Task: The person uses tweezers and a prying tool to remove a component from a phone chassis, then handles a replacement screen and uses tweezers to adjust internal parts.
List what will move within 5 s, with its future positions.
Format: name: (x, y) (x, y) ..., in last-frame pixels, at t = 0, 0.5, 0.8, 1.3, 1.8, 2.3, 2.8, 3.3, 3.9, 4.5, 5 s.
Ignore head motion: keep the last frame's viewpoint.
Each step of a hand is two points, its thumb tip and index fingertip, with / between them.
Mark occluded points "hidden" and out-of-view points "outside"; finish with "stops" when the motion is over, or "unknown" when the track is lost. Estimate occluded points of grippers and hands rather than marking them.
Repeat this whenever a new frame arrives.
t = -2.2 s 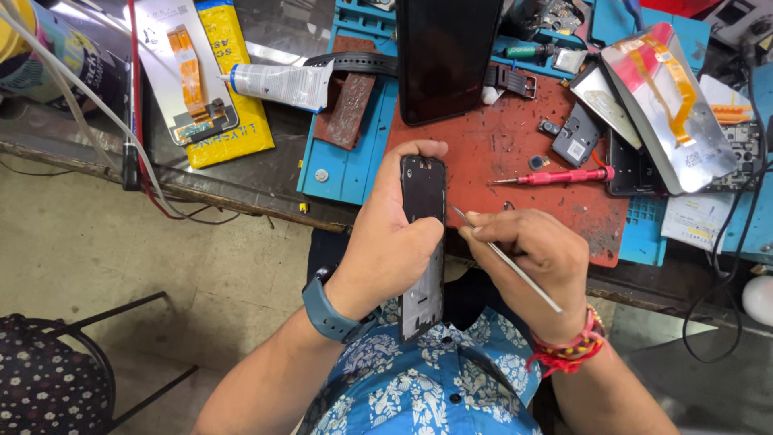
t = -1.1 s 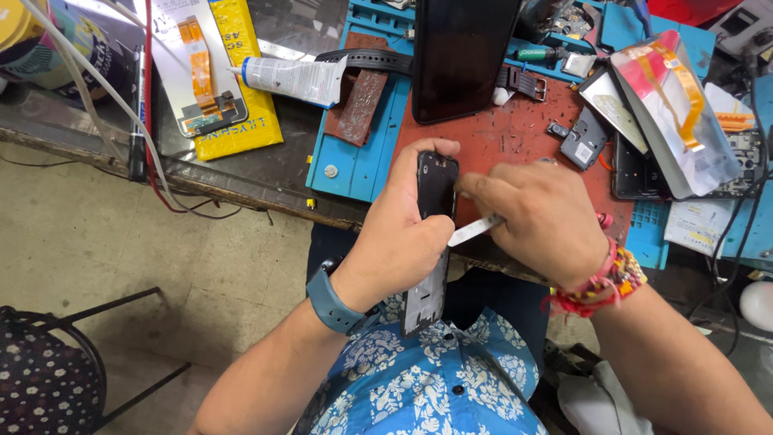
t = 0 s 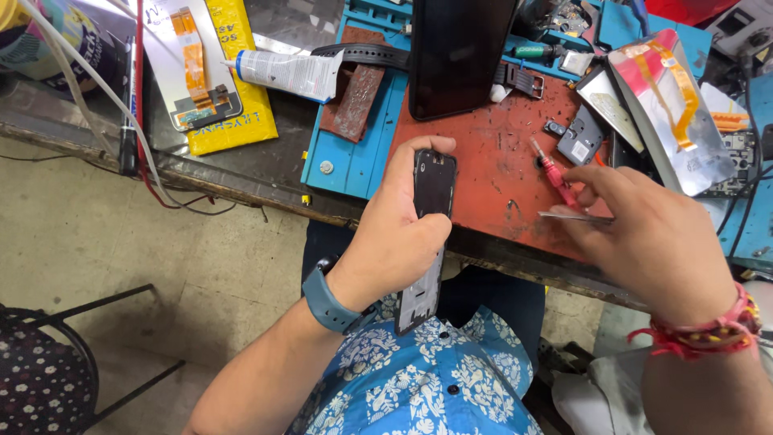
black and silver phone chassis: (428, 242) (426, 240) (428, 236) (428, 236) (428, 237) (430, 237) (426, 245) (426, 236) (419, 237) (453, 368) (458, 381)
metal tweezers: (589, 219) (524, 216) (488, 214) (479, 232) (482, 220) (538, 175) (644, 228) (533, 212) (555, 217) (559, 354) (546, 380)
red screwdriver: (556, 175) (554, 110) (584, 108) stops
left hand: (435, 220)/(449, 147) (437, 218)/(450, 147) (436, 218)/(453, 144) (435, 222)/(450, 146) (436, 217)/(452, 143) (436, 217)/(451, 142) (434, 217)/(456, 156) (435, 205)/(438, 130) (425, 206)/(435, 141) (436, 350)/(462, 265) (441, 369)/(464, 285)
right hand: (561, 220)/(568, 177) (551, 132)/(567, 112) (474, 196)/(467, 174) (490, 222)/(458, 206) (494, 209)/(461, 195) (517, 149)/(514, 138) (640, 199)/(586, 211) (485, 187)/(505, 188) (504, 195)/(528, 193) (523, 324)/(558, 338) (514, 339)/(540, 360)

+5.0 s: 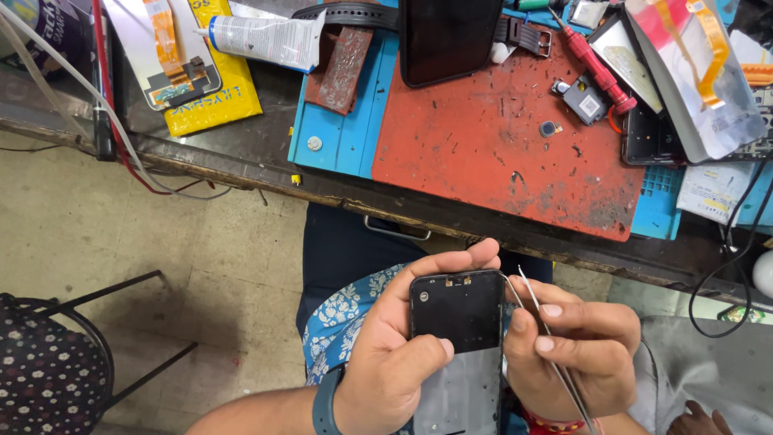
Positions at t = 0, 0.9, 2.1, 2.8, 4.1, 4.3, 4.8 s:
black and silver phone chassis: (459, 360) (460, 367) (463, 375) (462, 372) (466, 372) (468, 370) (472, 372)
metal tweezers: (553, 355) (553, 367) (569, 376) (554, 384) (596, 381) (588, 370) (555, 379)
left hand: (441, 348)/(464, 260) (439, 357)/(464, 294) (438, 372)/(467, 311) (447, 364)/(464, 310) (446, 366)/(469, 310) (449, 366)/(475, 307) (454, 366)/(484, 308)
right hand: (519, 315)/(547, 335) (509, 333)/(554, 332) (537, 363)/(553, 349) (514, 343)/(552, 352) (565, 349)/(598, 342) (536, 317)/(545, 294) (507, 294)/(526, 296)

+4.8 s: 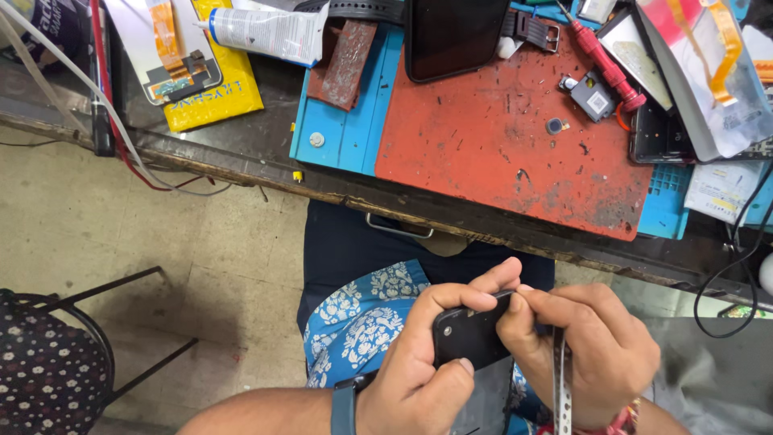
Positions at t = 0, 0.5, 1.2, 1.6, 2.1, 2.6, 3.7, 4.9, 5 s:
metal tweezers: (562, 375) (630, 384) (601, 369) (583, 380) (574, 382) (561, 383) (580, 383) (637, 386) (644, 378)
right hand: (513, 289)/(532, 291) (596, 324)/(590, 316) (542, 333)/(585, 330) (525, 333)/(567, 339) (518, 340)/(564, 345) (512, 360)/(549, 352) (520, 341)/(566, 344) (576, 332)/(595, 335) (577, 297)/(584, 310)

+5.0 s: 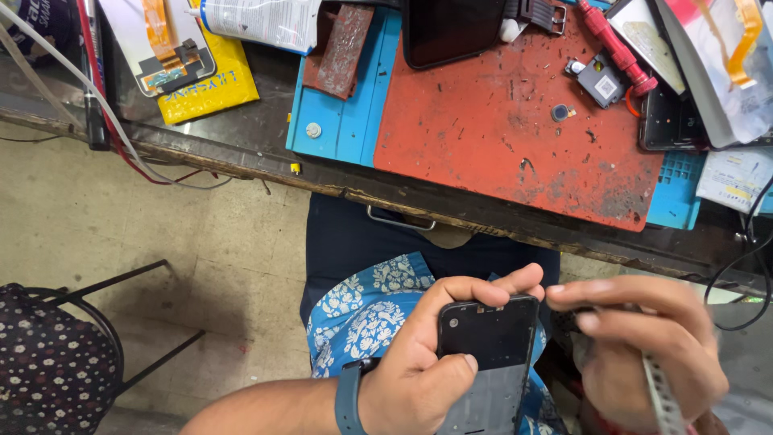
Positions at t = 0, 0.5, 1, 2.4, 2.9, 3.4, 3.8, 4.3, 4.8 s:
black and silver phone chassis: (487, 369) (493, 364) (500, 365) (503, 360) (502, 360) (502, 363) (506, 361) (507, 359) (500, 358)
metal tweezers: (656, 381) (548, 365) (537, 363) hidden (683, 356) (589, 350) (558, 349) (566, 350) (659, 282)
left hand: (462, 364)/(501, 303) (483, 359)/(518, 273) (495, 354)/(527, 265) (486, 348)/(527, 271) (481, 349)/(531, 272) (493, 354)/(528, 263) (502, 365)/(528, 256) (505, 364)/(527, 264) (481, 348)/(523, 260)
right hand: (586, 296)/(594, 309) (535, 311)/(541, 276) (554, 309)/(555, 292) (698, 314)/(688, 337) (610, 325)/(637, 325) (547, 295)/(551, 277) (541, 309)/(541, 279) (540, 297)/(541, 287) (706, 302)/(675, 308)

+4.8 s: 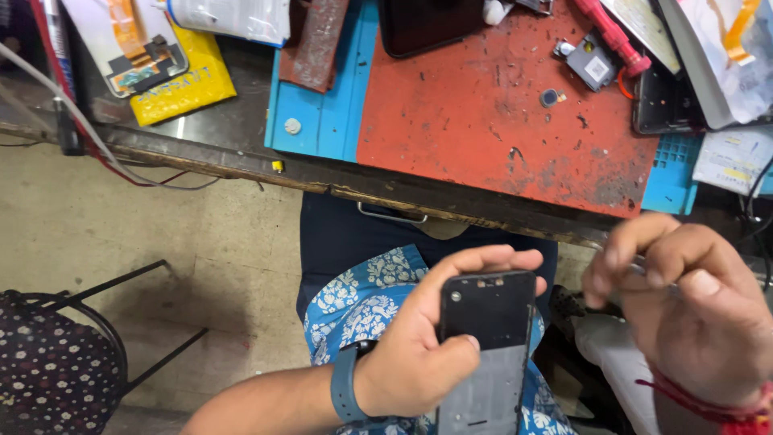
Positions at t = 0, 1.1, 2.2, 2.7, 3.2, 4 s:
black and silver phone chassis: (486, 355) (480, 342) (438, 200) stops
metal tweezers: (646, 272) (595, 326) (567, 155) (557, 145) stops
left hand: (466, 345)/(507, 254) (474, 345)/(504, 251) (443, 141)/(431, 65) (447, 138)/(439, 60) (449, 136)/(441, 67) (448, 133)/(439, 68)
right hand: (693, 291)/(663, 298) (547, 290)/(544, 273) (509, 134)/(515, 121) (504, 129)/(507, 114) stops

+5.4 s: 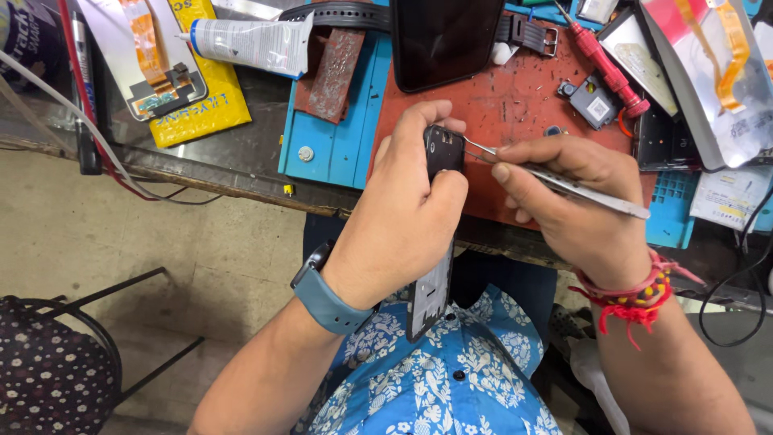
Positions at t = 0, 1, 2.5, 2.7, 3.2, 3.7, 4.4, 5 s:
black and silver phone chassis: (437, 234) (434, 232) (435, 232) (436, 232) (440, 211) stops
metal tweezers: (558, 181) (553, 246) (636, 315) (608, 297) (588, 224) (560, 209) (565, 232) (574, 231)
left hand: (448, 172)/(441, 107) (446, 173)/(439, 108) (444, 169)/(438, 105) (446, 166)/(440, 102) (438, 137)/(435, 86) (443, 135)/(443, 89) stops
right hand: (504, 171)/(502, 157) (493, 229)/(494, 214) (565, 268)/(538, 296) (565, 254)/(522, 276) (509, 210)/(523, 194) (492, 196)/(498, 179) (494, 228)/(500, 215) (505, 231)/(510, 214)

